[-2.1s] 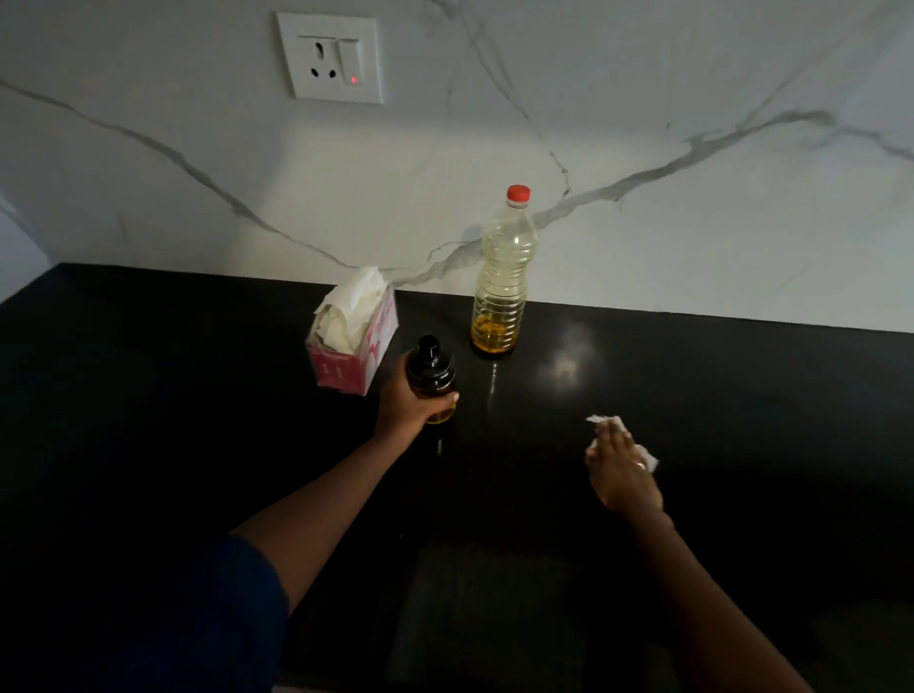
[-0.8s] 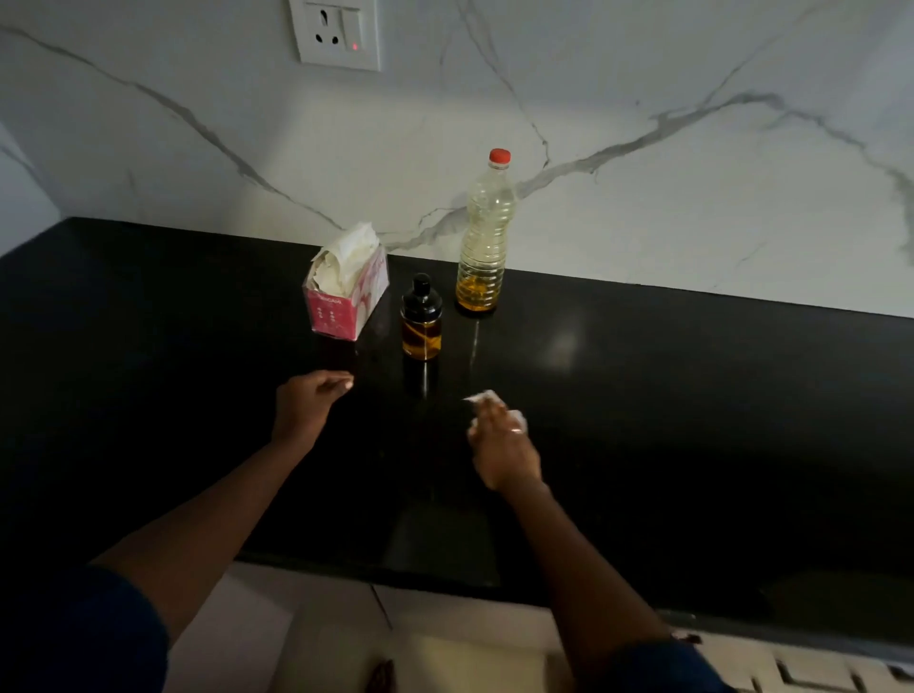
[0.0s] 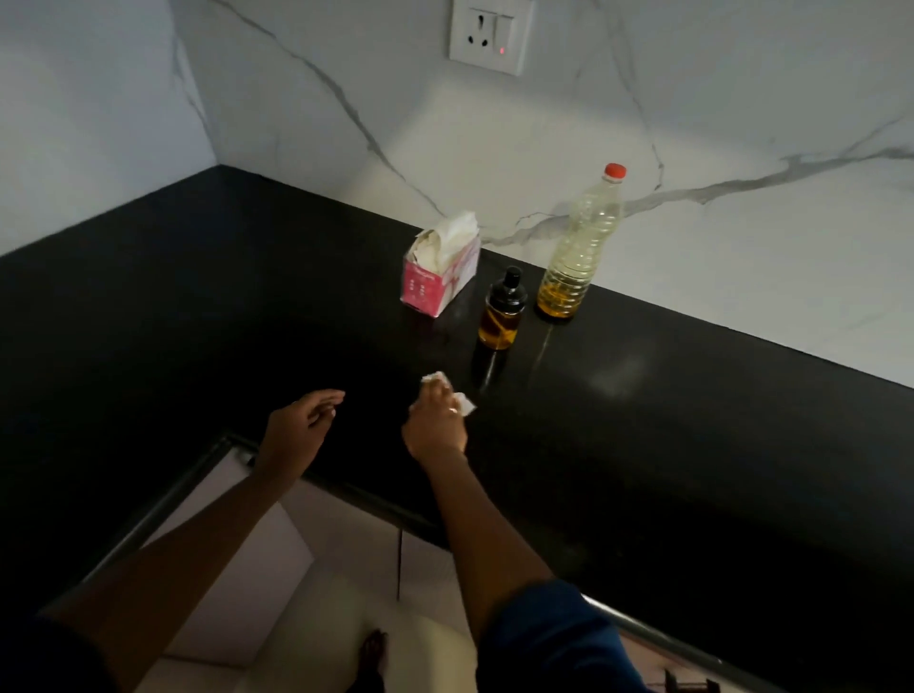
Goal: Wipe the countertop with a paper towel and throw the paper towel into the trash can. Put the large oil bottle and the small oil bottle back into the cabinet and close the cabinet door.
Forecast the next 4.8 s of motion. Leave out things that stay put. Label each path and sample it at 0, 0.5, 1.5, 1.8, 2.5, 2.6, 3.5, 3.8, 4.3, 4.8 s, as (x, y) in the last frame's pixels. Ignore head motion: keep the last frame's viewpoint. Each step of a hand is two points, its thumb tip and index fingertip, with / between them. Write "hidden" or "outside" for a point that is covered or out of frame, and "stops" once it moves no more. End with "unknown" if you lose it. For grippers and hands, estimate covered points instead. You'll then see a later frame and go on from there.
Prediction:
white paper towel: (448, 393) (598, 453) (452, 505) (642, 606) outside outside outside outside hidden hidden
left hand: (329, 412)/(337, 394) (371, 424)/(378, 406) (349, 561)/(358, 531) (459, 619)/(470, 586) outside outside outside outside (651, 646)/(619, 575) (793, 294)/(750, 215)
right hand: (417, 408)/(437, 378) (570, 461)/(586, 435) (449, 532)/(440, 475) (637, 638)/(624, 569) outside outside outside outside outside/(702, 663) (886, 297)/(885, 239)

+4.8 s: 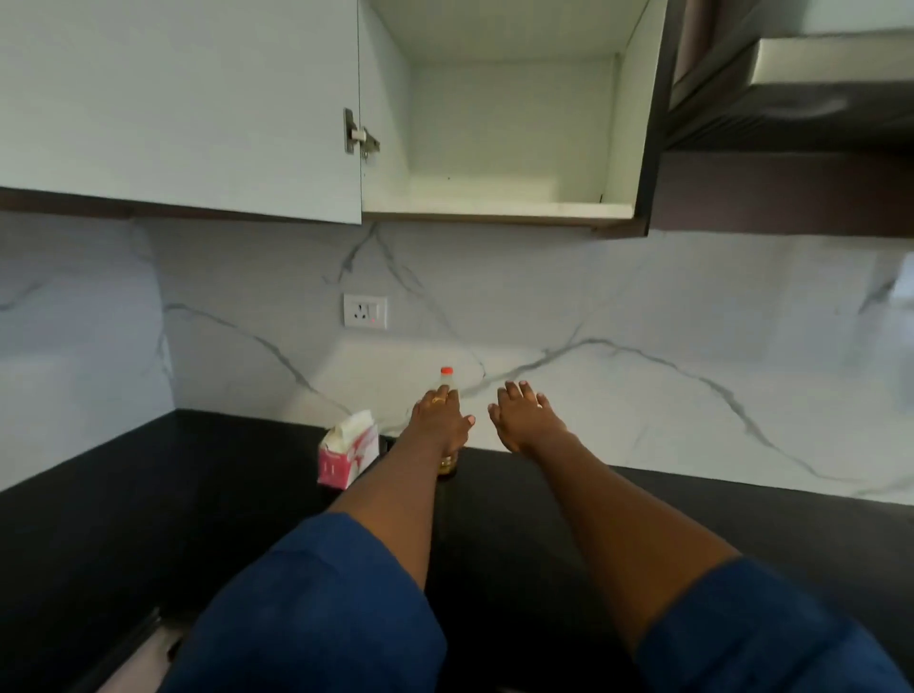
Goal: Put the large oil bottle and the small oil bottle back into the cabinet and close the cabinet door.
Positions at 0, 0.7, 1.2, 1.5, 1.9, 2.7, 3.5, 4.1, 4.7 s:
small oil bottle with black cap: (392, 477) (392, 477) (392, 477) (392, 473) (390, 475) (400, 393) (471, 142) (475, 165) (480, 170)
large clear oil bottle with red cap: (447, 417) (447, 417) (447, 417) (447, 417) (441, 419) (463, 359) (544, 93) (538, 131) (539, 137)
left hand: (468, 413)/(451, 384) (381, 456)/(366, 432) (407, 489)/(377, 464) (416, 481)/(380, 461) (409, 480)/(378, 468) (419, 403)/(400, 381) (494, 148)/(478, 139) (497, 171)/(475, 165) (499, 172)/(471, 172)
right hand: (493, 406)/(502, 385) (416, 441)/(433, 415) (439, 453)/(471, 427) (436, 443)/(468, 422) (426, 438)/(449, 425) (447, 379)/(478, 359) (522, 97)/(554, 96) (518, 134)/(552, 126) (516, 148)/(557, 137)

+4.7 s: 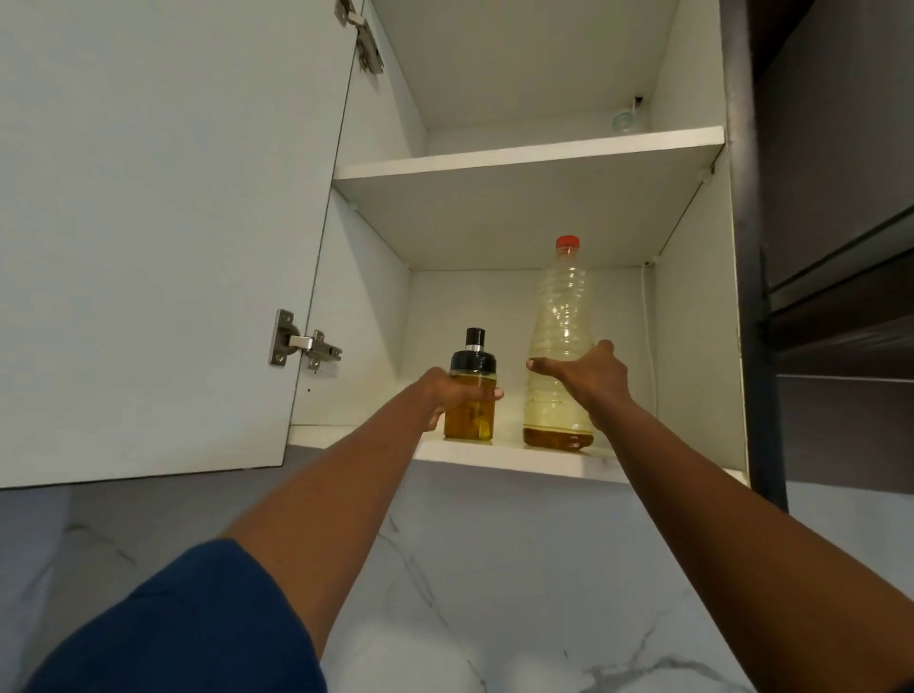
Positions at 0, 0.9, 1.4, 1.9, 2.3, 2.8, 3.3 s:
small oil bottle with black cap: (471, 390) (54, 408) (54, 408) hidden hidden hidden hidden
large clear oil bottle with red cap: (561, 347) (270, 254) (270, 254) (270, 254) hidden hidden hidden
brown cabinet door with white inside: (160, 233) (160, 233) (87, 93) (349, 117) (502, 176) (508, 225) (504, 235)
left hand: (503, 392)/(466, 386) outside unknown

